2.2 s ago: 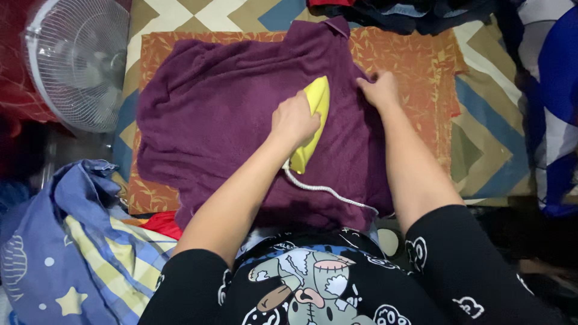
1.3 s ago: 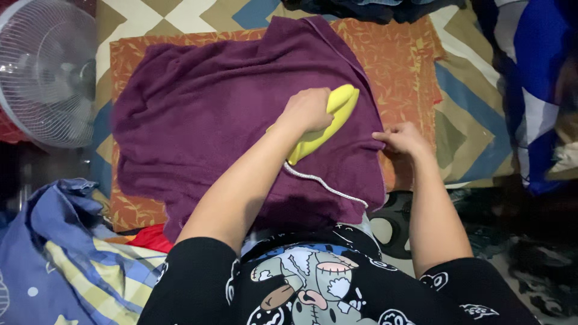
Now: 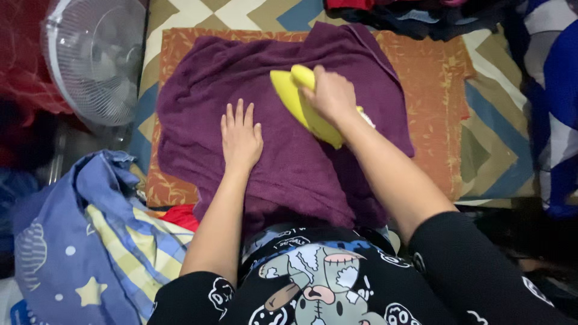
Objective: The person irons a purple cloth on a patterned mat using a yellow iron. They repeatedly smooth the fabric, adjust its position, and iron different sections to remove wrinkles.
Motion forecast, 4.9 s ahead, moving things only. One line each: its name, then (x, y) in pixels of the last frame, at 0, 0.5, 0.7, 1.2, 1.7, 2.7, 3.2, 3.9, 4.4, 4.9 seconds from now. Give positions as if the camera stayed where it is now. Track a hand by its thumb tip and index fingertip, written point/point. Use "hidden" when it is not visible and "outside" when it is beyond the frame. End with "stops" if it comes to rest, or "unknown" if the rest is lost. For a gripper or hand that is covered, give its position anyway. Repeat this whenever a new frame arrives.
yellow iron: (311, 108) (357, 126) (410, 63) (444, 50) (451, 50) (451, 50) (451, 50) (451, 50) (419, 69) (351, 82)
purple cloth: (282, 134) (282, 134) (282, 134) (282, 134) (285, 130) (288, 144) (282, 145) (285, 140) stops
left hand: (258, 125)/(248, 104) (257, 125)/(248, 104) (256, 125)/(247, 104) (259, 125)/(249, 104) (273, 136)/(268, 133) (251, 197)/(253, 192) (262, 91)/(261, 75) (314, 131)/(307, 100) (274, 128)/(259, 103) (274, 129)/(259, 105)
right hand: (303, 91)/(317, 80) (352, 109)/(364, 101) (423, 56)/(434, 50) (427, 77)/(458, 60) (389, 119)/(407, 107) (387, 163)/(385, 159) (330, 101)/(341, 76) (392, 80)/(414, 85) (425, 60)/(426, 62) (346, 56)/(364, 57)

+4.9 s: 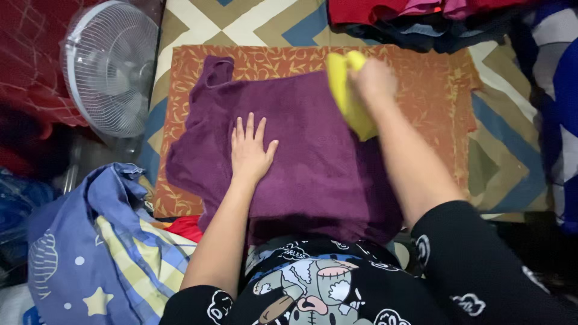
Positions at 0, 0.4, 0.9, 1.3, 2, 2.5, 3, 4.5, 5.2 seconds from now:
yellow iron: (354, 95) (386, 132) (299, 106) (305, 173) (367, 99) (423, 111) (450, 50) stops
purple cloth: (289, 155) (289, 155) (289, 155) (289, 155) (289, 155) (289, 155) (289, 155) (332, 164) (329, 155)
left hand: (277, 142)/(262, 118) (277, 142)/(262, 118) (245, 142)/(235, 122) (230, 144)/(227, 122) (232, 145)/(231, 125) (234, 146)/(233, 127) (237, 143)/(236, 127) (267, 213)/(259, 203) (229, 97)/(237, 75)
right hand: (349, 70)/(366, 71) (379, 114)/(396, 111) (283, 85)/(298, 77) (293, 167)/(307, 156) (365, 75)/(383, 73) (426, 86)/(447, 86) (439, 70)/(463, 59) (377, 123)/(379, 121) (377, 81)/(388, 82)

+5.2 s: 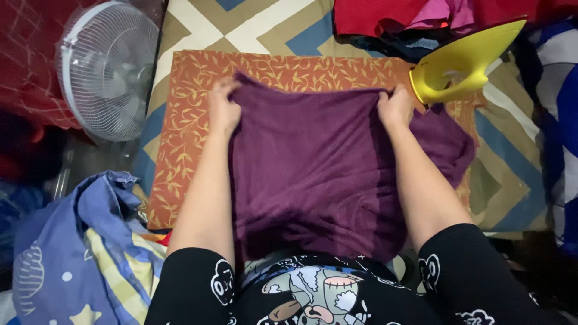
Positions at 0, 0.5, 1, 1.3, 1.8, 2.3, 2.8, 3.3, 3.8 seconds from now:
yellow iron: (461, 65) (461, 65) (454, 76) (461, 57) (375, 129) (314, 150) (312, 143) (276, 103) (280, 160)
purple cloth: (330, 167) (333, 166) (329, 174) (314, 173) (314, 176) (306, 177) (308, 176) (305, 174) (310, 174)
left hand: (229, 105)/(239, 82) (229, 150)/(213, 140) (268, 178)/(257, 159) (323, 205)/(326, 199) (265, 171)/(255, 160) (206, 167)/(198, 168) (212, 164)/(193, 156) (211, 167)/(198, 156) (200, 168)/(192, 155)
right hand: (381, 94)/(391, 95) (442, 83)/(472, 92) (467, 61)/(489, 58) (479, 40)/(497, 30) (373, 130)/(377, 105) (306, 160)/(309, 137) (301, 148)/(313, 127) (254, 91)/(268, 79) (263, 159)/(276, 144)

